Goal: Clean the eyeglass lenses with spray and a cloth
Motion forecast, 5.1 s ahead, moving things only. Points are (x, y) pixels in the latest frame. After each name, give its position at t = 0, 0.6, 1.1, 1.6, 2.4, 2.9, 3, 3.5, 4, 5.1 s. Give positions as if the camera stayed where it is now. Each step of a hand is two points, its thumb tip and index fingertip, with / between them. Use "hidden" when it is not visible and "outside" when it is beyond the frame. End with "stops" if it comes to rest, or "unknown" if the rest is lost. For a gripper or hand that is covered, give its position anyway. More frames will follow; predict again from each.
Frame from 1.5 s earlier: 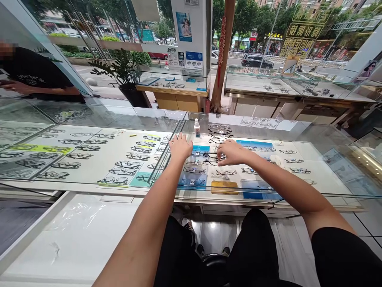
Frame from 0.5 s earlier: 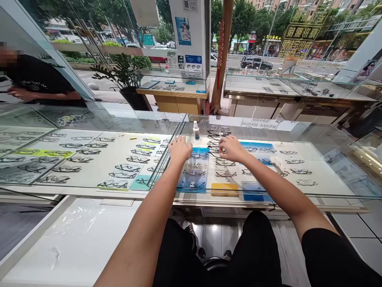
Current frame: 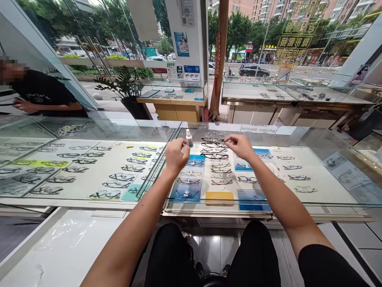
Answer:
black-framed eyeglasses: (216, 142) (225, 139) (223, 136) (226, 138) (233, 139) (233, 136) (232, 136) (231, 136) (232, 131) (237, 126)
small white spray bottle: (189, 137) (189, 137) (189, 137) (189, 137) (189, 137) (189, 137) (189, 137) (189, 137) (189, 137) (197, 130)
left hand: (185, 143)/(188, 145) (225, 139)/(223, 142) (225, 139)/(220, 142) (226, 141)/(221, 142) (202, 124)/(206, 130) (223, 141)/(226, 137) (227, 144)/(230, 141) (222, 140)/(225, 142) (221, 137)/(223, 137) (203, 126)/(201, 134)
right hand: (226, 143)/(224, 144) (229, 140)/(225, 140) (229, 136)/(228, 136) (228, 137)/(228, 141) (235, 136)/(235, 140) (239, 131)/(238, 135) (238, 132)/(237, 136) (239, 130)/(237, 134) (239, 123)/(239, 126) (233, 125)/(235, 129)

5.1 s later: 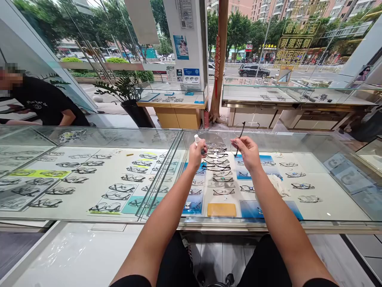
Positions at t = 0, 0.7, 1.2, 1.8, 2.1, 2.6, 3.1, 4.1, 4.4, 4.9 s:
black-framed eyeglasses: (240, 140) (223, 151) (221, 153) (226, 149) (230, 148) (230, 148) (235, 145) (243, 140) (250, 136) (249, 136)
small white spray bottle: (199, 143) (208, 149) (208, 150) (211, 151) (217, 156) (215, 153) (192, 144) (191, 147) stops
left hand: (205, 139)/(203, 146) (210, 141)/(212, 151) (213, 143)/(211, 152) (218, 147)/(215, 155) (225, 154)/(218, 159) (221, 149)/(216, 156) (196, 146)/(194, 145) (206, 148)/(198, 139) (225, 161)/(224, 152) (273, 193)/(278, 190)
right hand: (237, 140)/(238, 142) (221, 150)/(223, 154) (218, 154)/(220, 158) (225, 148)/(227, 152) (229, 145)/(230, 149) (229, 145)/(230, 149) (233, 143)/(235, 146) (240, 139)/(242, 142) (247, 133)/(249, 138) (248, 133)/(249, 138)

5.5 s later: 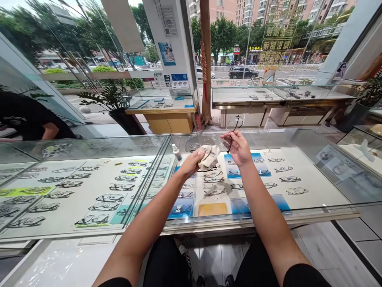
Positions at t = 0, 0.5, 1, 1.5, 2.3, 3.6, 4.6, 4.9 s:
black-framed eyeglasses: (233, 136) (219, 144) (222, 142) (227, 141) (222, 143) (219, 147) (216, 149) (220, 147)
beige cleaning cloth: (209, 157) (203, 153) (203, 154) (209, 154) (207, 158) (198, 163) (200, 160) (195, 154)
left hand: (207, 151)/(211, 150) (206, 151)/(206, 147) (201, 149)/(204, 150) (205, 151)/(205, 150) (209, 156)/(208, 154) (205, 152)/(196, 157) (204, 154)/(198, 148) (191, 143)/(185, 141)
right hand: (230, 133)/(234, 137) (217, 144)/(220, 146) (220, 141)/(223, 143) (225, 138)/(228, 141) (222, 142)/(224, 144) (220, 147)/(221, 149) (217, 151)/(216, 151) (221, 150)/(222, 151)

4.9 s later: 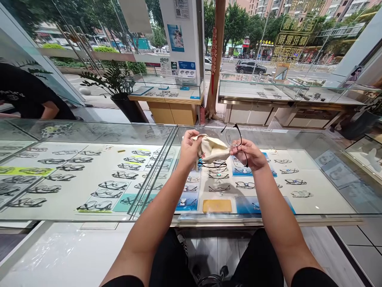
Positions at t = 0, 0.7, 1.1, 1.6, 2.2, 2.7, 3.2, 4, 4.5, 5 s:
black-framed eyeglasses: (237, 144) (270, 138) (277, 133) (273, 131) (304, 149) (289, 203) (292, 188) (286, 206) (285, 208) (278, 186)
beige cleaning cloth: (213, 149) (234, 159) (237, 164) (234, 165) (239, 184) (243, 198) (235, 200) (234, 200) (234, 202) (231, 199)
left hand: (204, 137)/(197, 134) (218, 156)/(216, 152) (225, 174)/(224, 173) (232, 159)/(224, 160) (218, 166)/(228, 172) (256, 163)/(241, 172) (250, 176)/(242, 172) (231, 168)/(230, 163) (223, 163)/(223, 158) (216, 172)/(211, 167)
right hand: (240, 147)/(238, 149) (274, 138)/(269, 143) (285, 130)/(279, 136) (282, 130)/(279, 135) (309, 146)/(301, 150) (302, 215)/(282, 203) (310, 187)/(295, 186) (295, 209)/(282, 207) (290, 214)/(278, 206) (283, 189)/(278, 186)

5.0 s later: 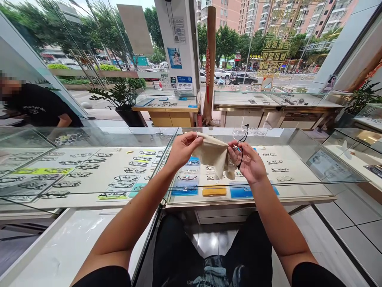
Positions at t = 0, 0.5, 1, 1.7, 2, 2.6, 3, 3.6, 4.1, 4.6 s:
black-framed eyeglasses: (240, 145) (237, 146) (236, 145) (234, 146) (231, 146) (226, 145) (224, 146) stops
beige cleaning cloth: (215, 155) (213, 155) (215, 156) (214, 157) (203, 155) (215, 164) stops
left hand: (205, 138)/(203, 141) (204, 140)/(203, 141) (203, 140)/(202, 144) (199, 141)/(199, 148) (207, 127)/(207, 131) (217, 139)/(218, 141) (218, 146)/(220, 147) (220, 150)/(210, 149) (214, 148)/(210, 153) (216, 150)/(211, 152)
right hand: (241, 144)/(241, 146) (239, 144)/(239, 146) (237, 142)/(238, 143) (234, 142)/(234, 144) (230, 141)/(231, 142) (224, 139)/(226, 141) (220, 142)/(223, 144) (218, 143)/(219, 145) (221, 141)/(222, 144) (221, 142)/(223, 145)

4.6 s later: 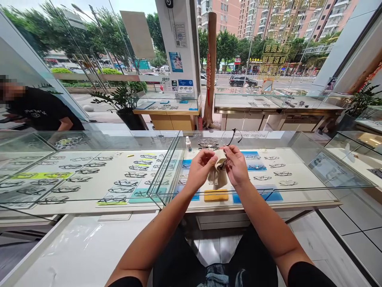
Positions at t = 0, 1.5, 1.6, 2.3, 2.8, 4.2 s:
black-framed eyeglasses: (227, 149) (222, 138) (222, 134) (218, 110) stops
beige cleaning cloth: (217, 171) (217, 161) (216, 155) (212, 132) stops
left hand: (219, 156)/(214, 157) (221, 146)/(220, 155) (221, 141)/(221, 150) (219, 119)/(220, 121) (220, 121)/(219, 128) (221, 115)/(219, 122)
right hand: (225, 147)/(227, 150) (220, 138)/(221, 141) (220, 133)/(220, 136) (218, 109)/(220, 113) stops

